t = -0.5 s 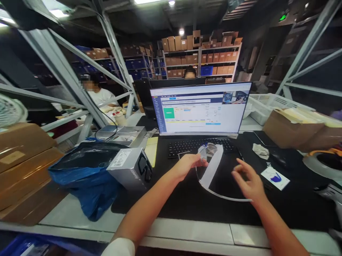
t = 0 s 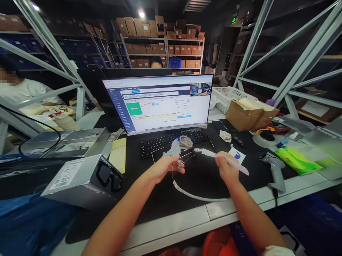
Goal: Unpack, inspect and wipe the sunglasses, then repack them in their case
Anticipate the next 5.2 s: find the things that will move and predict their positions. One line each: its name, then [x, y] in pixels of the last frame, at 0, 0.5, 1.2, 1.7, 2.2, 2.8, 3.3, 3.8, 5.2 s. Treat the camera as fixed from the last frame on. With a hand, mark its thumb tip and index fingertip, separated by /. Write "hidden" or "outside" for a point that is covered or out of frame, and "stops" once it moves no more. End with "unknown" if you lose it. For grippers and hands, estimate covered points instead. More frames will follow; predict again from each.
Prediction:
clear-lens sunglasses: [183, 164] [131, 135] [119, 137] [136, 133] [175, 149] [189, 157] [168, 150] [162, 150] [167, 150]
light grey cleaning cloth: [226, 136] [226, 136] [226, 136] [226, 136] [226, 136] [226, 136] [226, 136] [224, 135] [171, 147]
translucent protective sleeve: [229, 161] [238, 140] [157, 158] [173, 148] hidden hidden [160, 153] [160, 153] hidden
left hand: [181, 155]/[183, 166] [117, 129]/[128, 136] [107, 131]/[122, 135] [128, 129]/[135, 136] [167, 146]/[176, 146] [180, 158]/[175, 145] [159, 149]/[159, 136] [153, 149]/[155, 135] [153, 150]/[155, 140]
right hand: [218, 155]/[213, 160] [233, 134]/[232, 133] [159, 164]/[166, 166] [163, 167]/[167, 167] [201, 149]/[196, 155] [212, 145]/[214, 154] [227, 130]/[227, 133] [222, 131]/[222, 133] [173, 149]/[172, 144]

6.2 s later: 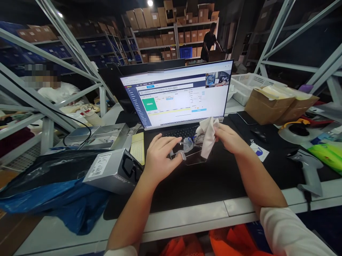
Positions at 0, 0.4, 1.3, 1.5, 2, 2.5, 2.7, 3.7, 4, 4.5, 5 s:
clear-lens sunglasses: [191, 151] [196, 157] [199, 161] [198, 161] [200, 162] [195, 160] [189, 158] [179, 142] [174, 139] [174, 142] [175, 144]
light grey cleaning cloth: [207, 135] [205, 139] [198, 144] [201, 145] [204, 153] [196, 168] [197, 164] [188, 143] [177, 159] stops
left hand: [177, 150]/[182, 140] [185, 156]/[190, 144] [187, 158]/[195, 145] [186, 157]/[194, 145] [189, 158]/[195, 139] [186, 156]/[197, 149] [183, 155]/[190, 143] [165, 140]/[161, 133] [164, 140]/[157, 135] [166, 140]/[157, 135] [169, 141]/[161, 136]
right hand: [210, 127]/[209, 136] [202, 132]/[204, 135] [200, 143]/[190, 140] [212, 129]/[207, 128] [199, 144]/[202, 152] [192, 158]/[199, 163] [195, 155]/[206, 162] [215, 124]/[203, 122] [200, 136]/[187, 136] [203, 139]/[192, 133] [203, 139]/[189, 131]

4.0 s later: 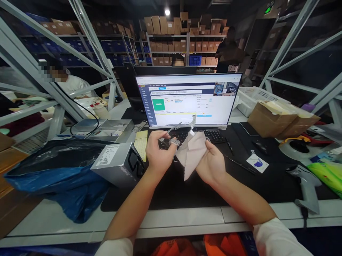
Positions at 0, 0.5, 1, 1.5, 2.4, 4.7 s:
clear-lens sunglasses: [182, 139] [181, 142] [182, 143] [188, 144] [189, 142] [177, 148]
light grey cleaning cloth: [192, 152] [197, 150] [198, 150] [200, 149] [198, 148] hidden
left hand: [172, 138]/[167, 133] [174, 138]/[167, 133] [177, 140]/[170, 134] [181, 143]/[175, 137] [183, 143]/[177, 138] [177, 142]/[185, 137]
right hand: [206, 139]/[194, 137] [209, 142]/[199, 135] [209, 142]/[196, 133] [214, 136]/[202, 130] [204, 139]/[195, 136] unknown

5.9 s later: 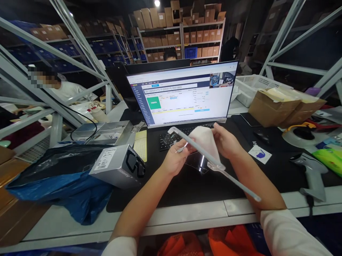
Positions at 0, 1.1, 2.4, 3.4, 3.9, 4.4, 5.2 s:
clear-lens sunglasses: [195, 154] [194, 149] [191, 152] [173, 151] [180, 154] [185, 157] [186, 158]
light grey cleaning cloth: hidden [207, 141] [204, 158] [188, 148] [196, 143] [204, 139] [206, 144]
left hand: [187, 148]/[193, 141] [187, 145]/[189, 139] [187, 155]/[188, 140] [182, 152]/[170, 141] [187, 153]/[176, 146] [192, 156]/[182, 147] [195, 158]/[187, 147]

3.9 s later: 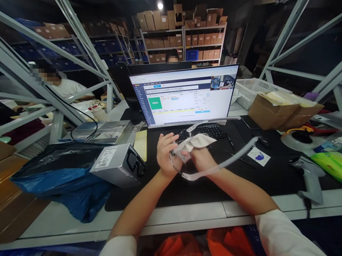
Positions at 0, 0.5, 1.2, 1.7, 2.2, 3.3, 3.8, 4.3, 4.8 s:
clear-lens sunglasses: [181, 154] [185, 156] [186, 158] [180, 148] [175, 149] [176, 147] [168, 142] [173, 136] [183, 138]
light grey cleaning cloth: [196, 144] [204, 140] [206, 145] [220, 148] [222, 151] hidden hidden hidden [190, 147]
left hand: [188, 153]/[177, 146] [192, 156]/[183, 147] [195, 158]/[188, 147] [175, 148]/[173, 132] [174, 150]/[173, 133] [171, 145]/[174, 132] [167, 140]/[176, 131] [169, 136]/[163, 128] [176, 140]/[177, 131]
right hand: [187, 146]/[186, 146] [193, 143]/[192, 144] [194, 143]/[192, 147] [211, 155]/[203, 153] [211, 160]/[204, 159] unknown

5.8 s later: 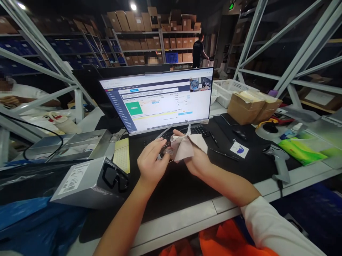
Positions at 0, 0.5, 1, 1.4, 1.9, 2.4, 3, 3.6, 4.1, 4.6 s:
clear-lens sunglasses: [174, 146] [167, 144] [139, 132] [133, 132] [137, 136] [174, 154] [157, 150] [180, 158] [162, 144] [165, 149]
light grey cleaning cloth: [188, 146] [206, 135] [239, 143] [242, 140] [242, 140] [242, 140] [242, 140] [242, 140] [242, 140] hidden
translucent protective sleeve: hidden hidden [149, 159] [149, 154] [172, 138] [183, 140] [163, 148] [180, 150] [208, 137] [205, 136]
left hand: [165, 149]/[167, 140] [158, 145]/[153, 135] [139, 138]/[134, 133] [134, 137]/[129, 133] [138, 140]/[142, 133] [168, 154]/[176, 148] [157, 146]/[165, 141] [177, 158]/[180, 151] unknown
right hand: [183, 137]/[174, 132] [196, 131]/[194, 132] [224, 135]/[226, 131] [154, 154]/[159, 154] [179, 132]/[184, 135] [184, 138]/[186, 140] [182, 159]/[179, 162] [183, 137]/[183, 139] [207, 130]/[209, 133] [209, 132]/[207, 135]

